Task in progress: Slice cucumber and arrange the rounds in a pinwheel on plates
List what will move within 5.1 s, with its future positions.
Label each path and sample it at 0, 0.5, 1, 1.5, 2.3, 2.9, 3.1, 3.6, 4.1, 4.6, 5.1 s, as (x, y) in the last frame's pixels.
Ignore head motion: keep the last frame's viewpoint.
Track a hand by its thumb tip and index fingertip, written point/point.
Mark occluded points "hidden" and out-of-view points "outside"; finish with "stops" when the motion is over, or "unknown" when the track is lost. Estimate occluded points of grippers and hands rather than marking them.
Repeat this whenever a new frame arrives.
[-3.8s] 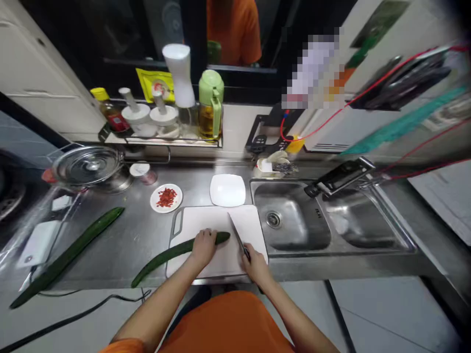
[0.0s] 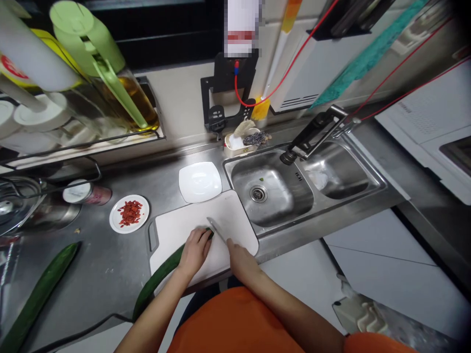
long curved cucumber: (167, 267) (167, 265) (170, 263) stops
kitchen knife: (222, 235) (224, 241) (225, 243) (225, 241) (215, 228) (224, 242) (224, 242) (221, 238) (215, 229) (220, 235) (223, 241)
right hand: (238, 255)/(228, 245) (245, 265)/(233, 258) (244, 265)/(232, 258) (244, 263)/(233, 259) (228, 245)/(220, 242) (242, 261)/(232, 259) (242, 262)/(232, 259) (240, 258)/(230, 255) (229, 246)/(220, 242) (237, 253)/(227, 249) (241, 262)/(230, 258)

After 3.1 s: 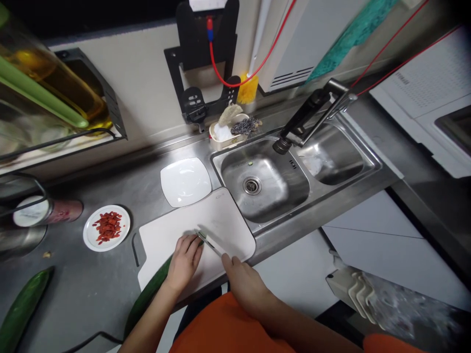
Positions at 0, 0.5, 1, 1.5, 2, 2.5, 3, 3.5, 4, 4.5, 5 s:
kitchen knife: (217, 249) (213, 245) (206, 234) (212, 240) (215, 248) (213, 245) (206, 234) (209, 231) (213, 246) (212, 245) (205, 235)
right hand: (238, 270)/(227, 267) (235, 266)/(225, 263) (223, 252)/(213, 248) (231, 259)/(221, 256) (237, 270)/(224, 266) (234, 266)/(223, 262) (223, 254)/(213, 247) (224, 250)/(215, 240) (233, 265)/(223, 261) (232, 264)/(222, 260) (222, 253)/(213, 248)

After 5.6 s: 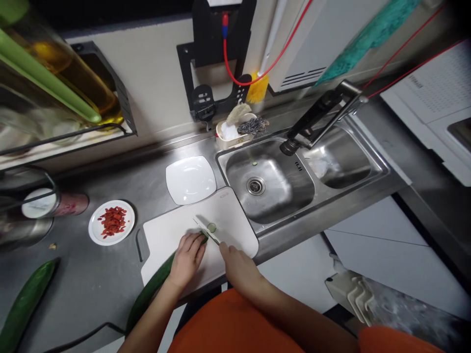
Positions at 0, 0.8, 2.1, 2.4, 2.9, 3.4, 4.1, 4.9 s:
right hand: (233, 257)/(222, 248) (234, 264)/(224, 260) (232, 260)/(222, 253) (233, 263)/(223, 258) (229, 260)/(220, 255) (223, 250)/(214, 244) (236, 268)/(224, 260) (228, 257)/(218, 251)

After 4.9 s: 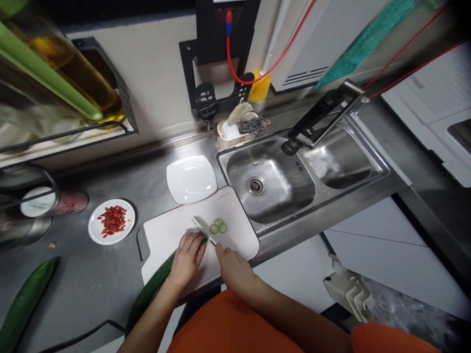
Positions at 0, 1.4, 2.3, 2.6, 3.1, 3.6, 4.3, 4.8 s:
long curved cucumber: (160, 275) (161, 277) (160, 274) (160, 277) (143, 273) (138, 273) stops
kitchen knife: (211, 239) (215, 247) (208, 232) (209, 233) (212, 235) (219, 239) (236, 242) (238, 250)
left hand: (203, 244)/(206, 237) (203, 246)/(205, 239) (202, 245)/(205, 237) (200, 250)/(202, 237) (159, 252)/(146, 241) (153, 250)/(130, 244) (223, 235)/(219, 227) (208, 225)/(210, 225)
right hand: (229, 257)/(219, 251) (234, 266)/(223, 262) (223, 252)/(214, 244) (224, 253)/(215, 239) (234, 250)/(226, 247) (237, 244)/(231, 244) (240, 247)/(238, 250) (254, 259)/(249, 258)

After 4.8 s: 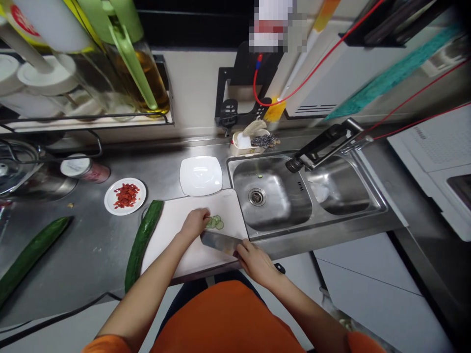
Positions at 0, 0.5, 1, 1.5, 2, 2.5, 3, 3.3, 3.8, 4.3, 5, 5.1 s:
kitchen knife: (230, 246) (237, 241) (236, 241) (231, 254) (231, 253) (213, 245) (214, 242) (212, 238) (201, 241) (201, 242) (208, 249) (211, 248)
thin cucumber round: hidden hidden (208, 221) (205, 221) (189, 222) (183, 224) (188, 224) (186, 224) stops
left hand: (207, 218)/(209, 219) (207, 222)/(210, 219) (207, 219)/(207, 219) (205, 216)/(208, 219) (186, 220)/(187, 216) (183, 224)/(184, 219) (187, 225)/(187, 226) (184, 226)/(184, 229) (181, 226)/(183, 229) (181, 227)/(183, 228) (183, 226)/(185, 228) (181, 225)/(182, 225)
right hand: (243, 257)/(239, 255) (251, 257)/(248, 255) (250, 257)/(246, 255) (237, 258)/(236, 258) (238, 257)/(235, 259) (225, 255)/(221, 256) (225, 252)/(221, 252) (224, 251)/(220, 248) (217, 256)/(209, 250) (217, 256)/(209, 251) (224, 265)/(216, 261) (227, 264)/(219, 260)

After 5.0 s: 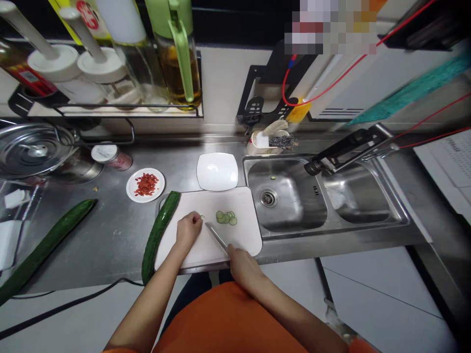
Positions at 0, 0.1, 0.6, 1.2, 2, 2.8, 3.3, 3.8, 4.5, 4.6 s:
kitchen knife: (222, 244) (225, 243) (230, 244) (232, 245) (220, 236) (218, 237) (228, 246) (237, 247) stops
thin cucumber round: (202, 218) (200, 216) (194, 216) (186, 215) stops
thin cucumber round: (219, 215) (219, 215) (219, 215) (220, 217) (205, 218) (205, 218) (185, 215) stops
left hand: (198, 219)/(200, 221) (196, 218)/(197, 218) (199, 214)/(201, 207) (216, 217)/(218, 216) (199, 218)/(203, 217) (200, 218)/(202, 218) (184, 217)/(185, 214) (218, 221)/(219, 217) (219, 222)/(220, 220) (219, 222)/(219, 222)
right hand: (238, 261)/(229, 256) (241, 260)/(232, 255) (247, 260)/(238, 257) (250, 263)/(241, 259) (234, 255)/(227, 245) (233, 255)/(224, 249) (248, 267)/(237, 261) (257, 269)/(247, 263) stops

